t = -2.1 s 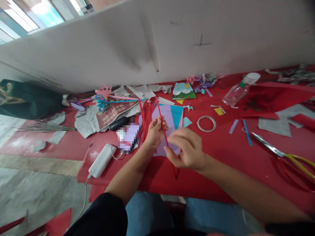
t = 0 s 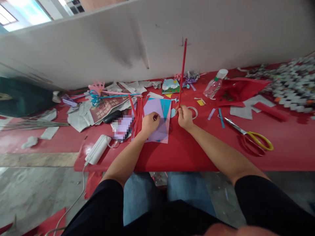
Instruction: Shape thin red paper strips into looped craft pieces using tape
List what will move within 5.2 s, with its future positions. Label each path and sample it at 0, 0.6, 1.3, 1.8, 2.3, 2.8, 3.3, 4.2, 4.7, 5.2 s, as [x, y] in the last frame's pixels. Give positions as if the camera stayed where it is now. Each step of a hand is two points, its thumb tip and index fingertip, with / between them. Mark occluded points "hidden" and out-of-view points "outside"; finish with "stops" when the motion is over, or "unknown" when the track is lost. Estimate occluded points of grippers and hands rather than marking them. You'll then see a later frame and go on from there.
red paper stick with a strip attached at its tip: [183, 71] [182, 70] [179, 75] [172, 86] [172, 81] [172, 76] [171, 76] [166, 86] [154, 110] [159, 113]
thin red paper strip: hidden hidden hidden hidden [151, 106] [150, 104] [152, 117] [156, 121] [163, 113] [169, 117]
left hand: [159, 117]/[160, 118] [146, 113]/[144, 109] [145, 114]/[145, 109] [145, 114]/[146, 109] [146, 114]/[147, 109] [146, 110]/[146, 111] [146, 107]/[143, 110] [158, 111]/[161, 118] [162, 115]/[165, 122] [169, 120]/[170, 124]
right hand: [179, 108]/[176, 110] [179, 108]/[175, 110] [178, 110]/[174, 110] [172, 115]/[173, 114] unknown

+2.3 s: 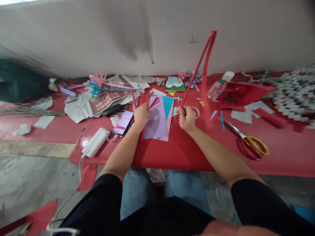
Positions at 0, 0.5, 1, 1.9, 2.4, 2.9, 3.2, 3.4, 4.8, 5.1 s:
red paper stick with a strip attached at its tip: [178, 79] [178, 73] [178, 73] [171, 83] [157, 106] [163, 110] [156, 109] [156, 109] [147, 85] [164, 86]
thin red paper strip: [153, 103] [153, 100] [153, 113] [159, 118] [166, 111] [173, 115] [164, 116] [163, 115] [170, 114] [167, 109]
left hand: [147, 110]/[149, 105] [148, 107]/[148, 107] [148, 103]/[145, 106] [162, 108]/[164, 116] [166, 112]/[168, 119] [173, 118]/[172, 122] [164, 115]/[164, 119] [163, 113]/[160, 118] [156, 104]/[149, 93] [151, 108]/[153, 102]

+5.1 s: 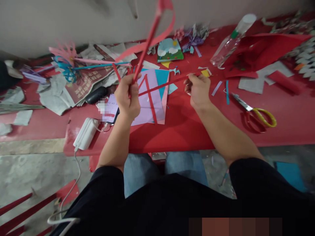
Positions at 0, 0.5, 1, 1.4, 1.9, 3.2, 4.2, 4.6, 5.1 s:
red paper stick with a strip attached at its tip: [147, 46] [198, 76] [178, 98] [172, 95] [170, 119] stops
thin red paper strip: [160, 87] [141, 100] stops
white tape roll: [189, 87] [189, 87] [194, 89] [194, 89] [175, 84] [176, 88] [195, 82] [201, 80] [201, 80]
small piece of double-sided tape: hidden hidden hidden hidden hidden [167, 98] [166, 85] [176, 91] [175, 92]
left hand: [135, 86]/[139, 77] [168, 102]/[166, 99] [164, 103]/[163, 104] [165, 105]/[162, 105] [163, 98]/[162, 84] [165, 98]/[163, 101] [159, 95]/[164, 85] [169, 106]/[176, 90] [170, 106]/[175, 92]
right hand: [188, 70]/[190, 79] [162, 94]/[167, 100] [191, 78]/[190, 82] [191, 95]/[194, 94] [174, 95]/[176, 94] [168, 100]/[174, 102] [182, 80]/[184, 81] [173, 95]/[180, 99] [173, 96]/[181, 100]

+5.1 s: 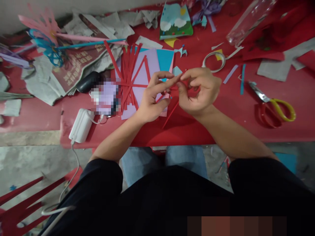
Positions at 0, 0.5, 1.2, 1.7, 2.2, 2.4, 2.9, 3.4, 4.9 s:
small piece of double-sided tape: [180, 78] [183, 78] [184, 79] [186, 78] [186, 79] [187, 78] [190, 80] [192, 82] [194, 83]
left hand: [173, 96]/[180, 79] [173, 103]/[180, 78] [171, 105]/[179, 77] [174, 105]/[182, 77] [172, 106]/[182, 79] [173, 106]/[182, 78] [176, 112]/[186, 79] [176, 112]/[187, 82] [178, 116]/[191, 82]
right hand: [178, 83]/[187, 88] [182, 84]/[179, 85] [181, 86]/[188, 91] [184, 87]/[186, 90] [178, 89]/[188, 91] [184, 87]/[194, 91] [181, 86]/[190, 87] [185, 91]/[193, 87] [193, 92]/[202, 98]

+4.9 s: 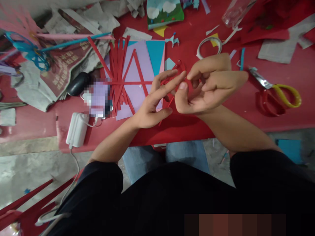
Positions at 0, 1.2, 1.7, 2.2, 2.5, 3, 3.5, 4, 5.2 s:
left hand: [171, 113]/[181, 75] [171, 112]/[180, 73] [171, 108]/[179, 73] [170, 109]/[176, 71] [169, 109]/[176, 73] [174, 112]/[181, 74] unknown
right hand: [184, 85]/[195, 91] [176, 87]/[185, 87] [166, 81]/[180, 84] [180, 80]/[189, 83] [173, 82]/[188, 82] [182, 82]/[196, 84] [180, 78]/[185, 76] [181, 78]/[179, 78] [172, 75]/[180, 78]

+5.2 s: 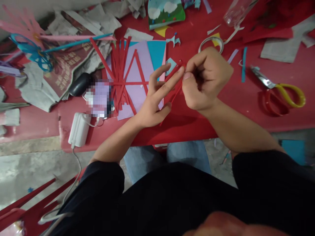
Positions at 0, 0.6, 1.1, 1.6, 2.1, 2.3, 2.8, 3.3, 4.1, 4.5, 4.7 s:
red paper stick with a strip attached at its tip: [176, 94] [176, 94] [176, 94] [176, 94] [176, 94] [176, 94] [176, 94] [176, 94] [176, 94] [172, 75] [172, 75]
small piece of double-sided tape: [184, 71] [181, 69] [159, 54] [170, 63] [172, 65] [173, 66] [173, 67] [171, 75] [179, 52] [189, 54] [184, 62]
left hand: [171, 107]/[180, 71] [171, 110]/[175, 69] [154, 98]/[154, 51] [170, 104]/[168, 59] [172, 102]/[169, 58] [168, 95]/[171, 64] [159, 90]/[166, 67] [157, 92]/[164, 74] [159, 88]/[160, 81] [160, 93]/[160, 88] [155, 93]/[159, 84]
right hand: [173, 74]/[182, 77] [183, 72]/[187, 76] [180, 85]/[184, 92] [171, 69]/[171, 76] [169, 63]/[175, 75] [170, 68]/[178, 79] [173, 66]/[176, 77] [166, 77]/[175, 80] [177, 47]/[180, 56] [170, 43]/[180, 53] [168, 60]/[184, 54]

